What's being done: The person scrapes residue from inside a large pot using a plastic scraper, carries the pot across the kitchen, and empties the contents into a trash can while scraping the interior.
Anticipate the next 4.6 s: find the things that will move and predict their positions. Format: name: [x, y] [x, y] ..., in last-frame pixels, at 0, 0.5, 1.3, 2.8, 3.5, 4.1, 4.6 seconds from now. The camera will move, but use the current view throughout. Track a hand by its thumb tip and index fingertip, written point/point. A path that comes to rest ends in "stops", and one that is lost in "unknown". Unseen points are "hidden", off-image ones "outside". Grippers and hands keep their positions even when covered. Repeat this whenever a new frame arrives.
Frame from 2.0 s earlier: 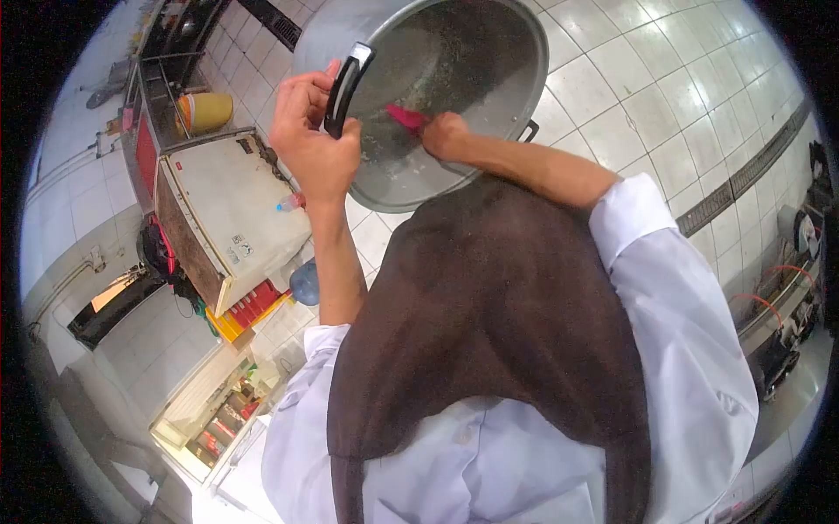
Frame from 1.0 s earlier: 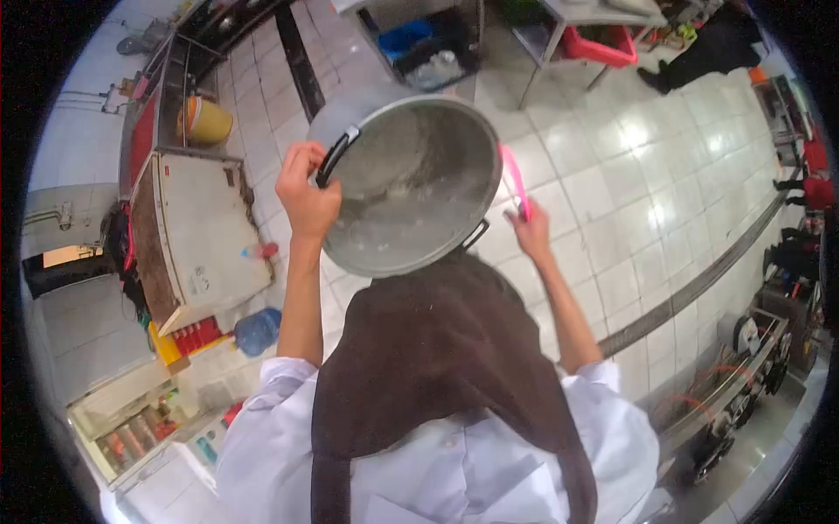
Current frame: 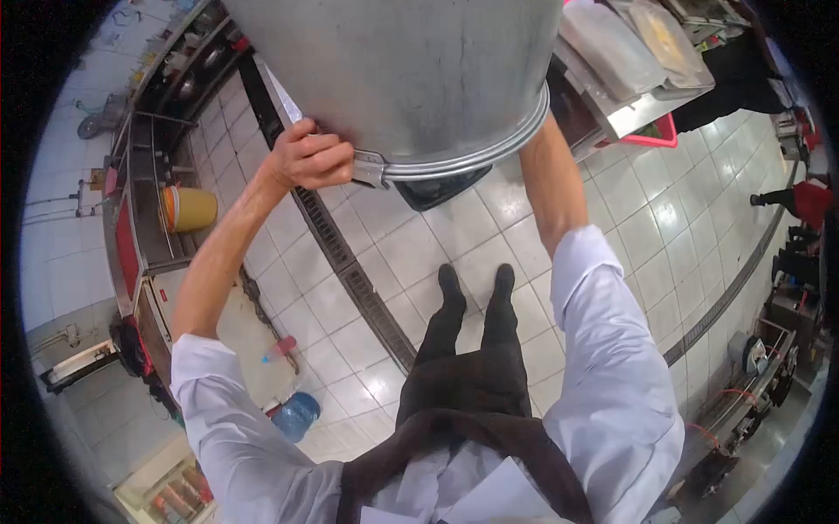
large metal pot with black handles: [406, 72] [380, 67] [324, 15] hidden outside outside outside
pink plastic scraper paddle: hidden hidden hidden hidden outside outside [521, 15]
left hand: [345, 153]/[335, 167] [327, 130]/[326, 141] [256, 100]/[231, 122] [137, 31]/[129, 41] [181, 24]/[167, 24] [175, 32]/[159, 34] [195, 29]/[173, 40]
right hand: [529, 54]/[508, 44] [520, 35]/[502, 27] outside outside outside outside [508, 37]/[519, 22]

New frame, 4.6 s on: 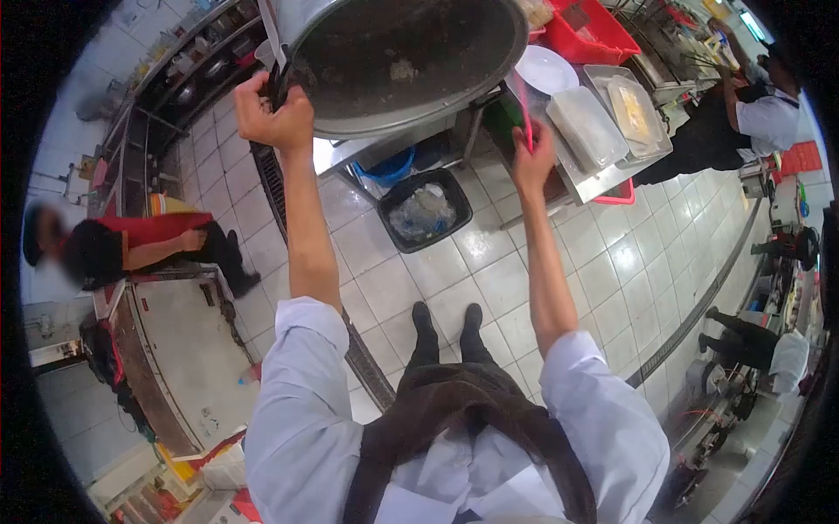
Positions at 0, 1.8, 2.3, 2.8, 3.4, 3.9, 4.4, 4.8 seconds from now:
large metal pot with black handles: [397, 52] [416, 14] [418, 114] [459, 451] [469, 500] [484, 234] outside outside
pink plastic scraper paddle: [526, 115] [568, 5] [615, 61] [442, 400] [400, 359] [402, 117] outside outside
left hand: [290, 75]/[269, 77] [330, 141]/[338, 148] [192, 284]/[143, 210] [401, 469]/[413, 456] [404, 521]/outside [295, 303]/[272, 325] outside outside
right hand: [513, 132]/[523, 120] [508, 65]/[508, 56] [576, 137]/[565, 110] [478, 398]/[471, 394] [422, 354]/[410, 344] [434, 103]/[423, 80] outside outside

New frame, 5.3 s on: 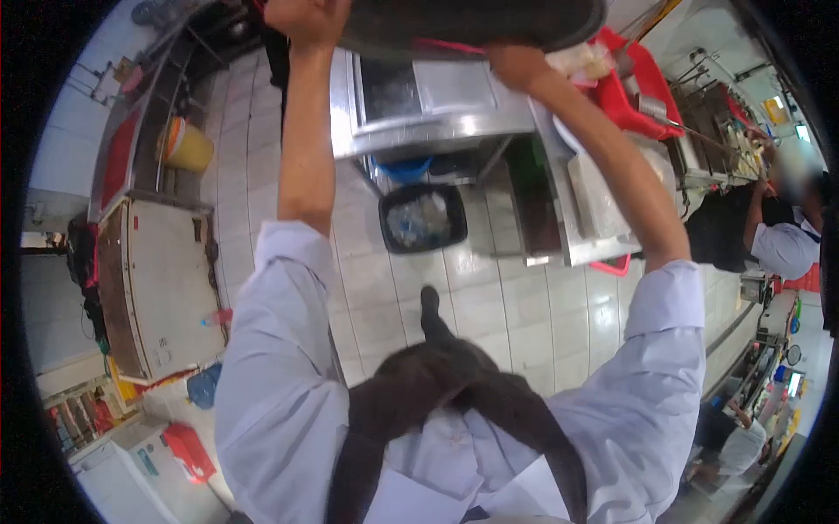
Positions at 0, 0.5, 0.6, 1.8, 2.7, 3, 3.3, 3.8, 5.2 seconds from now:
large metal pot with black handles: [465, 20] [482, 75] [490, 105] [411, 288] [395, 318] stops
pink plastic scraper paddle: [452, 47] [495, 77] [506, 85] [368, 294] [357, 309] [396, 311] [364, 324] [399, 245] [395, 241]
left hand: outside [369, 8]/outside [378, 58]/[378, 38] [348, 307]/[352, 304] [342, 337]/[334, 322] [355, 350]/[345, 332] [360, 338]/[352, 317] [369, 315]/[365, 300] [361, 328]/[360, 304]
right hand: [493, 53]/[490, 49] [514, 45]/[514, 33] [484, 100]/[486, 90] [369, 297]/[367, 303] [373, 331]/[365, 324] [403, 334]/[403, 328] [387, 326]/[387, 325] [414, 256]/[406, 247] [404, 257]/[406, 253]

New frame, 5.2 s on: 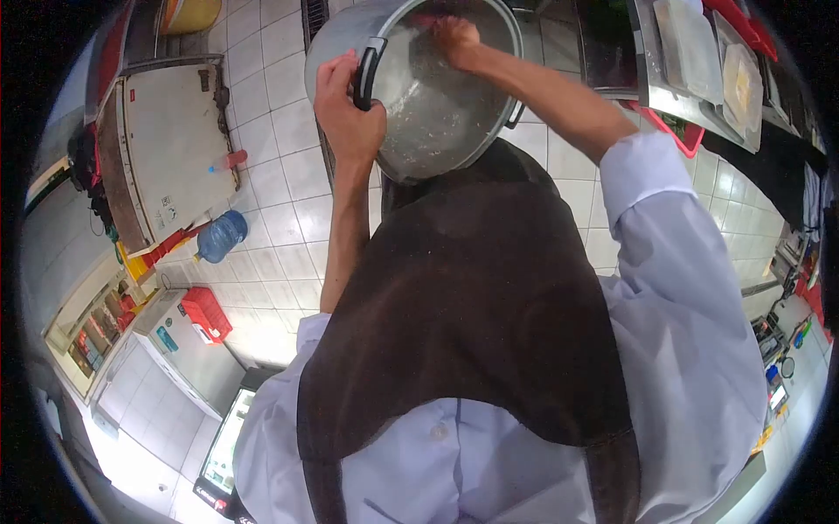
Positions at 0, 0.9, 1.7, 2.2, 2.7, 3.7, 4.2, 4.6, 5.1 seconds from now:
large metal pot with black handles: [419, 81] [429, 83] [420, 90] [425, 82] [433, 76] [400, 73] [397, 42] hidden hidden
pink plastic scraper paddle: [427, 22] [429, 90] [436, 19] [457, 7] [440, 84] [455, 42] [526, 35] hidden hidden
left hand: [361, 97]/[362, 59] [383, 95]/[387, 58] [364, 114]/[361, 85] [384, 71]/[380, 45] [389, 65]/[390, 42] [319, 76]/[314, 51] [290, 63]/[279, 38] unknown
right hand: [438, 41]/[442, 39] [451, 100]/[451, 94] [430, 39]/[437, 27] [449, 21]/[446, 15] [461, 91]/[447, 82] [489, 61]/[489, 56] [476, 60]/[482, 60] unknown

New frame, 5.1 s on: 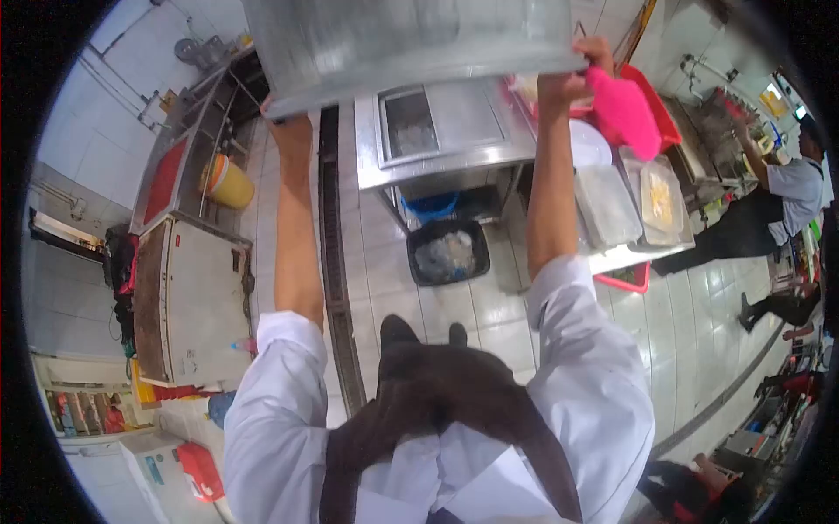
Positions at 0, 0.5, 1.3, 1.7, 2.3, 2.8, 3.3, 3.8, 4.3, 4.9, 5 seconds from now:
large metal pot with black handles: [413, 37] [407, 54] outside outside hidden hidden outside outside outside outside outside
pink plastic scraper paddle: [620, 109] [608, 98] outside [710, 12] outside hidden hidden hidden hidden outside outside
left hand: [301, 95]/[288, 79] [321, 93]/[312, 85] outside/[198, 9] outside/[240, 4] outside outside outside outside outside [249, 12]/outside [257, 6]/outside
right hand: [563, 40]/[572, 53] [543, 34]/[553, 34] outside outside outside unknown

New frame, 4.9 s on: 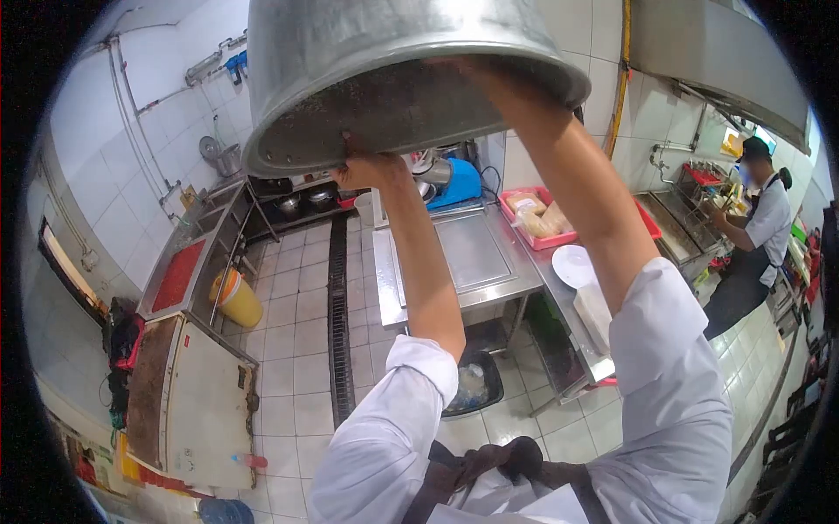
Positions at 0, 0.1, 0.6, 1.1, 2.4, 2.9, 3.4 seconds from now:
large metal pot with black handles: [409, 68] [407, 70] [430, 77] [434, 101] [450, 87] [458, 135] [519, 361]
pink plastic scraper paddle: [443, 60] [407, 61] [448, 124] [444, 144] [431, 110] [444, 170] [493, 463]
left hand: [327, 146]/[326, 123] [333, 141]/[326, 125] [368, 119]/[355, 114] [382, 156]/[382, 137] [406, 138]/[389, 136] [371, 171]/[356, 167] [437, 350]/[436, 345]
right hand: [426, 27]/[424, 23] [434, 22]/[432, 18] [453, 79]/[454, 73] [469, 151]/[463, 144] [411, 148]/[411, 130] [462, 215]/[459, 185] [503, 435]/[496, 437]

